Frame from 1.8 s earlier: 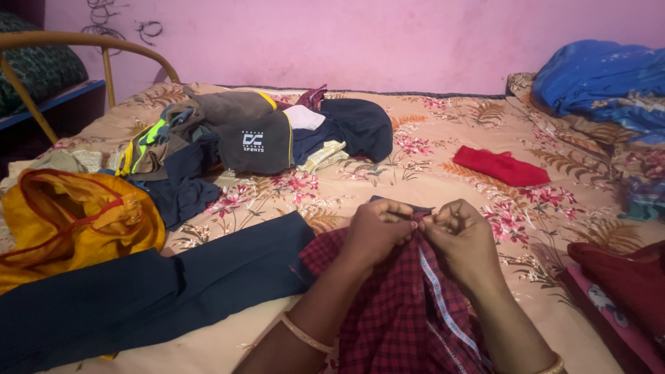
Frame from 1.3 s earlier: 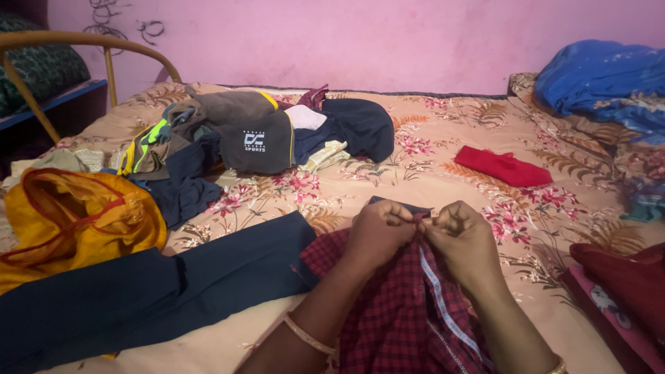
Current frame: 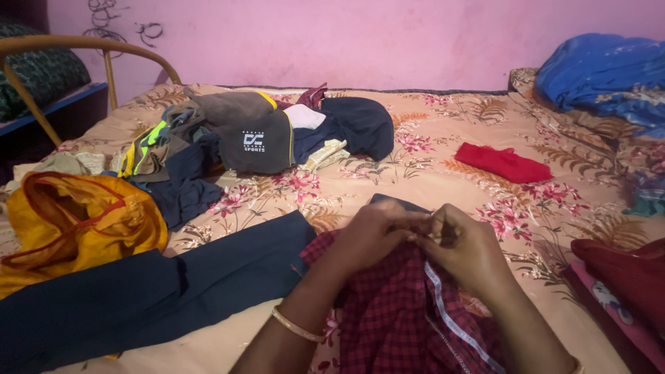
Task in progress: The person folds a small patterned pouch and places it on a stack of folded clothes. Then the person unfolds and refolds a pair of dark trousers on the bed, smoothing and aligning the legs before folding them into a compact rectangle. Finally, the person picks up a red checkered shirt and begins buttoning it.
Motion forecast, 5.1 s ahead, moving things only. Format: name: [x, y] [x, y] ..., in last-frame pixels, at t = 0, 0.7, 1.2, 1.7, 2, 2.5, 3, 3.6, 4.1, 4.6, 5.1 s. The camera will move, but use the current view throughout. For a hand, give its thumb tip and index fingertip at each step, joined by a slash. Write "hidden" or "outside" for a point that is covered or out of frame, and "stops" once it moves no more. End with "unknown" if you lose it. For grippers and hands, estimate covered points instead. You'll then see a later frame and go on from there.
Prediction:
red checkered shirt: [403, 299] [405, 303] [402, 305] [398, 303] [400, 316] [414, 330] [415, 343] [416, 340] stops
left hand: [408, 236]/[426, 216] [422, 230]/[416, 225] [416, 226]/[418, 219] [404, 220]/[406, 198] [412, 234]/[400, 226] [412, 310]/[402, 301] [414, 313]/[409, 307] [404, 262]/[409, 260] [407, 270]/[405, 263] stops
right hand: [422, 243]/[437, 239] [436, 231]/[454, 233] [426, 232]/[441, 234] [417, 247]/[423, 238] [422, 262]/[431, 265] [427, 304]/[428, 300] [440, 309]/[439, 316] [418, 255]/[412, 261] [414, 265]/[415, 265] [417, 273]/[421, 272] [427, 265]/[421, 267]

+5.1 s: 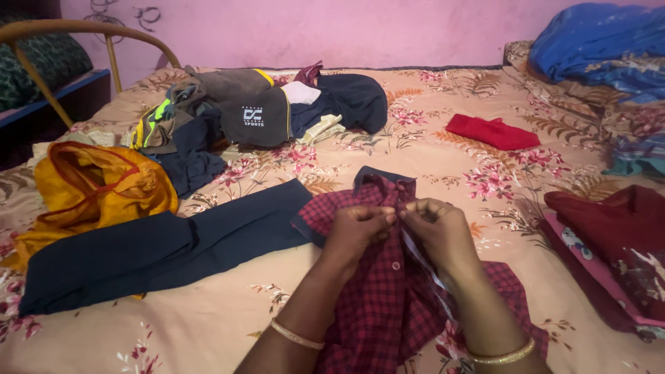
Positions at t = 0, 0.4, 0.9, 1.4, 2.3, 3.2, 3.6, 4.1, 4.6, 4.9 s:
left hand: [391, 217]/[394, 213] [392, 221]/[395, 216] [390, 218]/[391, 215] [388, 231]/[398, 193] [396, 224]/[391, 224] [392, 219]/[394, 219] [390, 220]/[391, 219] [388, 222]/[392, 219] [390, 226]/[397, 214] [392, 221]/[388, 215]
right hand: [407, 211]/[402, 214] [401, 216]/[397, 217] [401, 223]/[400, 220] [396, 229]/[397, 216] [413, 216]/[409, 219] [404, 221]/[401, 224] [403, 223]/[399, 224] [403, 229]/[402, 219] [402, 232]/[400, 219] [407, 227]/[406, 221]

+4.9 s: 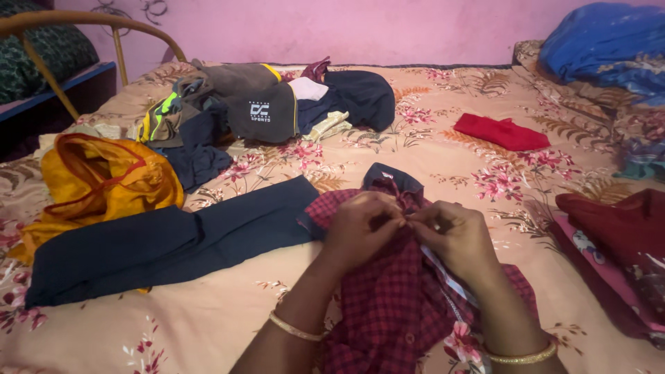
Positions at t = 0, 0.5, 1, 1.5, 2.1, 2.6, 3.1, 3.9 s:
red checkered shirt: [401, 273] [404, 269] [407, 271] [408, 287] [413, 290] [407, 288] [406, 286] [404, 292]
left hand: [400, 221]/[396, 214] [401, 214]/[402, 213] [401, 221]/[394, 218] [411, 273]/[404, 265] [413, 267]/[407, 260] [414, 265]/[417, 248] [414, 263]/[416, 236] [410, 266]/[421, 249]
right hand: [414, 227]/[413, 220] [409, 219]/[413, 213] [417, 216]/[412, 209] [441, 260]/[444, 253] [443, 269]/[446, 260] [428, 267]/[434, 267] [428, 269]/[428, 269] [420, 275]/[425, 261]

